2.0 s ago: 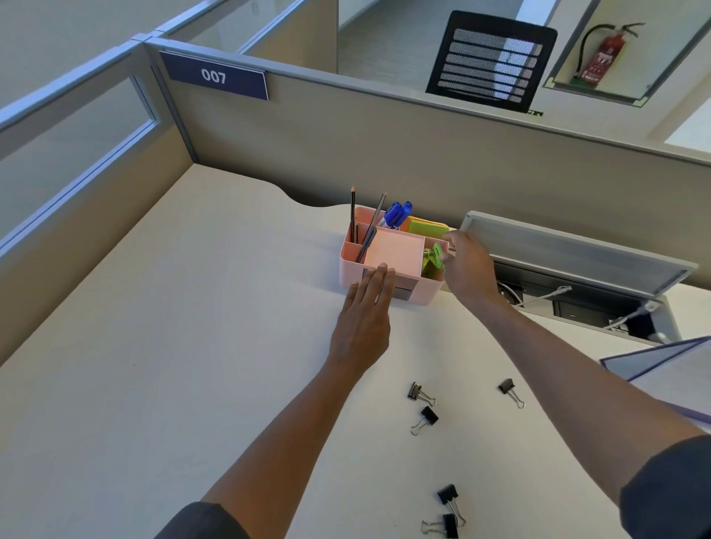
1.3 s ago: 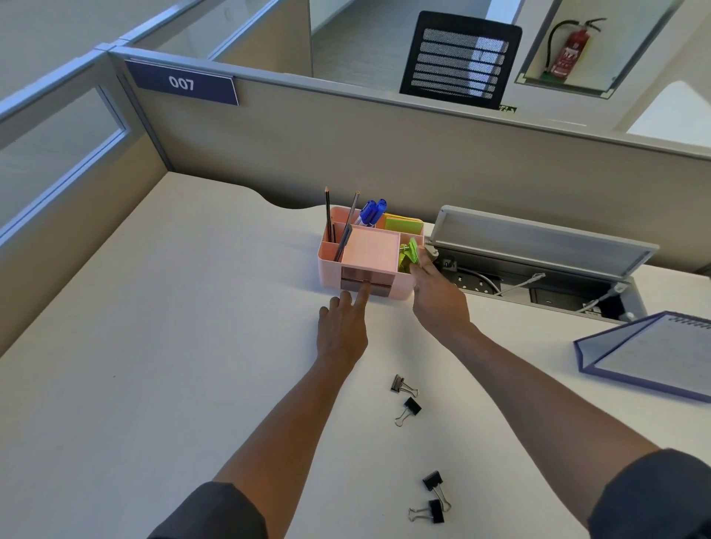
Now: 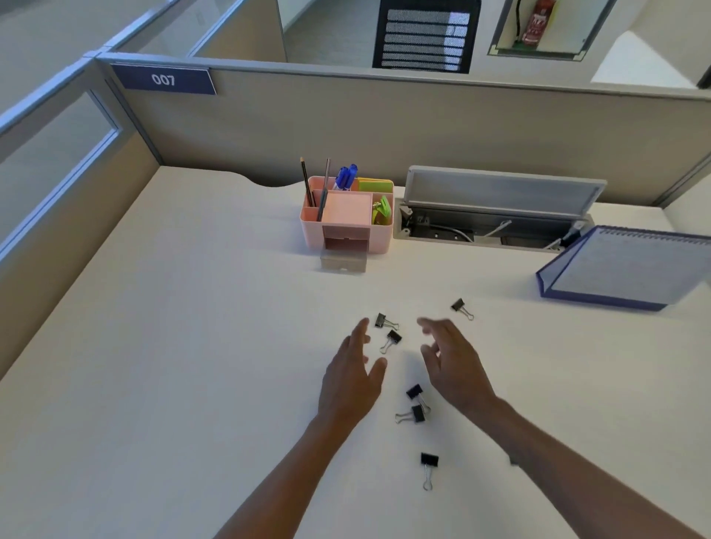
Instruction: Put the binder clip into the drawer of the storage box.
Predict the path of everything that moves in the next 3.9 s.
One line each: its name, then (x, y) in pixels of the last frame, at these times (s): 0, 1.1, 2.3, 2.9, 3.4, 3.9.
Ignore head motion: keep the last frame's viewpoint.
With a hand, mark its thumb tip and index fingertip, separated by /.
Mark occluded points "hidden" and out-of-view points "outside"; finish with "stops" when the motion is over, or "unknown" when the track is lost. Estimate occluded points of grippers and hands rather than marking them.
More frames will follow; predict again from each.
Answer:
black binder clip: (429, 462) (429, 466) (399, 343) (364, 252) (353, 255) (353, 260)
left hand: (385, 363)/(367, 322) (433, 472)/(418, 465) (385, 354)/(391, 330) (335, 319)/(334, 256) stops
right hand: (429, 353)/(421, 328) (468, 472)/(454, 453) (409, 359)/(410, 357) (366, 256)/(365, 254) (360, 258)/(356, 255) (380, 253)/(376, 250)

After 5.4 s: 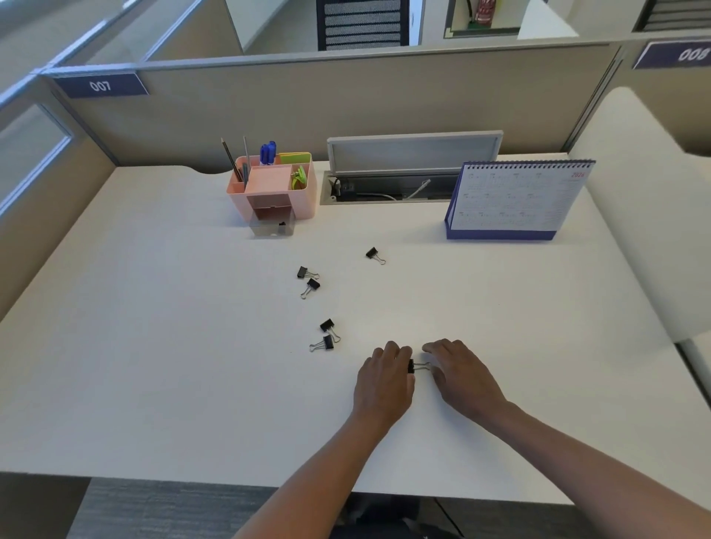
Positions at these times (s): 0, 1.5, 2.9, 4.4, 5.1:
black binder clip: (412, 366) (307, 244) (275, 212) stops
left hand: (407, 376)/(405, 361) (279, 264)/(272, 240) (258, 266)/(255, 223) (314, 353)/(311, 342) (309, 349)/(310, 350)
right hand: (439, 369)/(427, 354) (319, 246)/(318, 248) (291, 214)/(286, 213) (370, 349)/(361, 337) (369, 349)/(360, 336)

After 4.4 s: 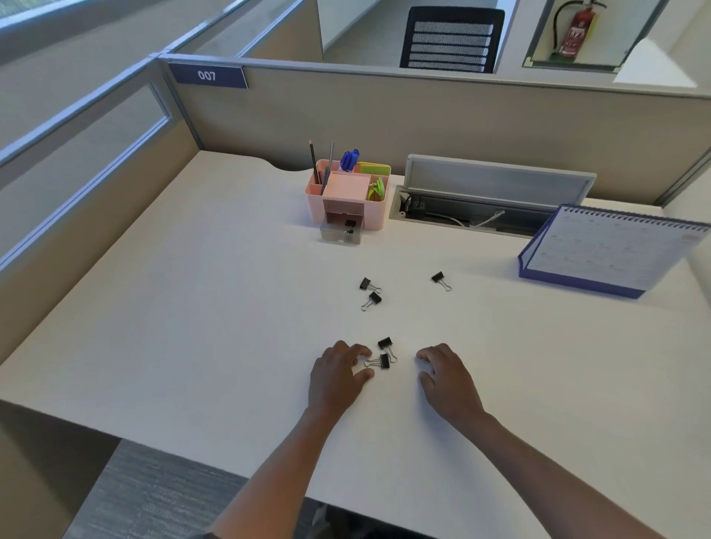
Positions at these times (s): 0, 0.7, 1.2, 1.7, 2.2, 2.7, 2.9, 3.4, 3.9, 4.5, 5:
black binder clip: (383, 361) (380, 363) (385, 340) (362, 281) (346, 222) (339, 226) stops
left hand: (372, 371)/(369, 358) (367, 365)/(368, 367) (367, 333)/(371, 335) (341, 294)/(336, 263) (332, 285)/(325, 225) (330, 286)/(324, 226) (330, 286)/(325, 227) (331, 286)/(329, 238) (383, 295)/(384, 270) (436, 319)/(436, 276) (429, 287)/(443, 272)
right hand: (428, 378)/(420, 363) (427, 378)/(419, 362) (393, 339)/(389, 335) (360, 284)/(362, 283) (348, 221)/(353, 222) (338, 222)/(341, 225) (341, 217)/(343, 220) (391, 235)/(388, 236) (433, 304)/(426, 301) (470, 329)/(463, 316) (456, 314)/(459, 290)

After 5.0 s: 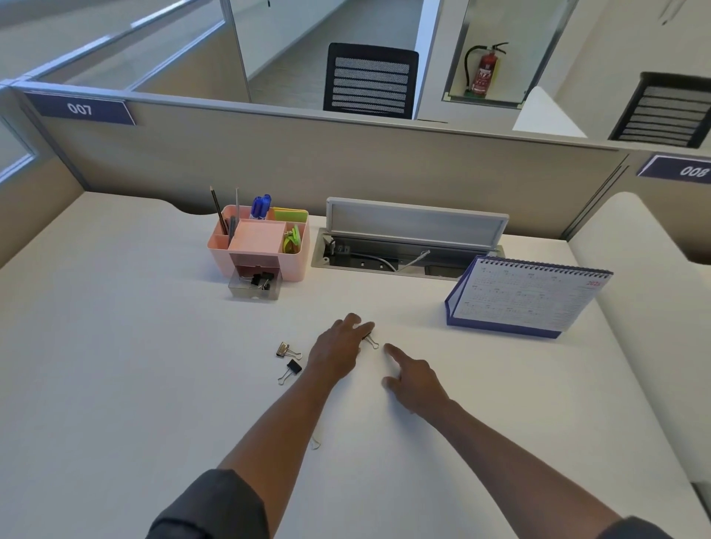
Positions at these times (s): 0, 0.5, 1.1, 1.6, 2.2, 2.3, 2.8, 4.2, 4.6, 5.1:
black binder clip: (367, 338) (364, 356) (325, 346) (276, 298) (255, 278) (255, 278) (251, 280) hidden hidden hidden
black binder clip: (315, 443) (315, 443) (315, 443) (315, 443) (315, 443) (315, 443) (315, 443) (304, 429) (302, 425) (284, 369)
left hand: (353, 348)/(368, 328) (354, 360)/(358, 354) (315, 356)/(322, 326) (247, 340)/(237, 285) (250, 338)/(235, 282) (249, 339)/(235, 282) (246, 341)/(231, 286) (297, 445)/(303, 430) (299, 439)/(297, 426) (276, 383)/(274, 361)
right hand: (384, 377)/(386, 346) (381, 373)/(387, 349) (341, 354)/(339, 362) (289, 298)/(290, 311) (273, 274)/(274, 284) (271, 274)/(274, 283) (295, 290)/(301, 303) (355, 445)/(346, 440) (330, 427)/(331, 433) (299, 373)/(298, 377)

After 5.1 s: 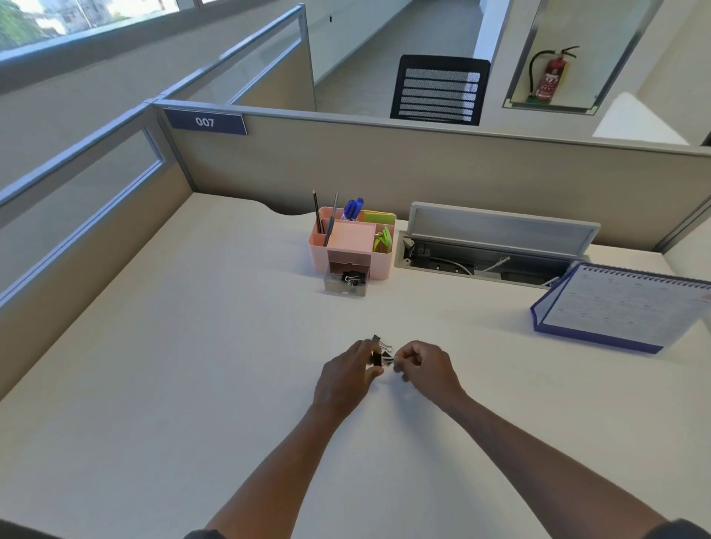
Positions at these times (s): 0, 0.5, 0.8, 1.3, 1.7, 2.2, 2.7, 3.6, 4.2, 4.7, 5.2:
black binder clip: (379, 359) (361, 281) (345, 277) (344, 279) hidden hidden hidden hidden hidden hidden hidden
black binder clip: (386, 359) (386, 359) (386, 359) (386, 359) (386, 359) (386, 359) (394, 370) (392, 345) (356, 289) (346, 277) (344, 278)
left hand: (380, 370)/(378, 350) (343, 345)/(335, 284) (343, 345)/(334, 280) (344, 344)/(334, 281) (339, 346)/(340, 301) (372, 369)/(373, 351) (395, 375)/(394, 365) (396, 341)/(390, 345) (322, 326)/(319, 290) (328, 333)/(329, 278) (328, 331)/(327, 278)
right hand: (399, 363)/(399, 366) (371, 286)/(372, 287) (350, 274)/(351, 278) (346, 273)/(343, 276) (376, 285)/(371, 285) (414, 357)/(409, 344) (440, 387)/(435, 367) (402, 360)/(401, 360) (367, 298)/(368, 301) (349, 274)/(349, 278) (345, 273)/(346, 277)

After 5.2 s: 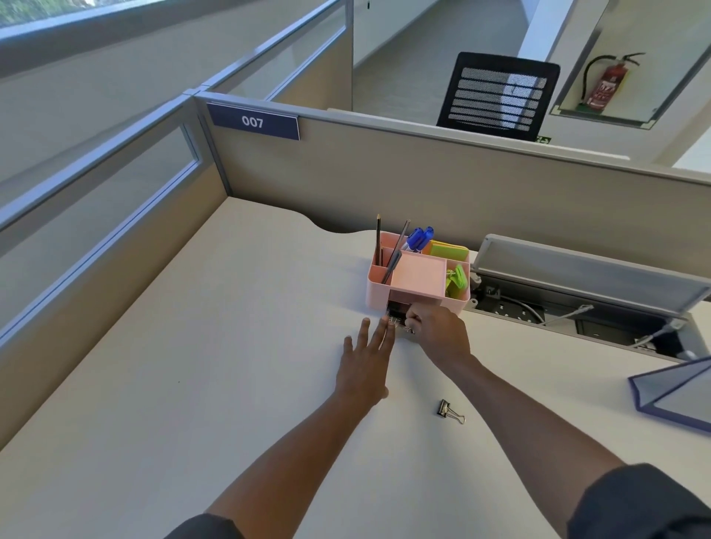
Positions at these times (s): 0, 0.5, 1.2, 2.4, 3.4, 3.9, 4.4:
black binder clip: (444, 409) (444, 409) (444, 409) (453, 373) (415, 324) hidden hidden
left hand: (386, 388)/(389, 324) (387, 405)/(385, 381) (430, 440)/(430, 398) (436, 384)/(430, 340) (418, 380)/(403, 321) (419, 383)/(409, 323) (426, 381)/(419, 346)
right hand: (411, 319)/(411, 324) (464, 371)/(458, 370) (506, 471)/(497, 466) (477, 385)/(474, 389) (426, 333)/(424, 326) (451, 314)/(451, 292) (464, 323)/(454, 290)

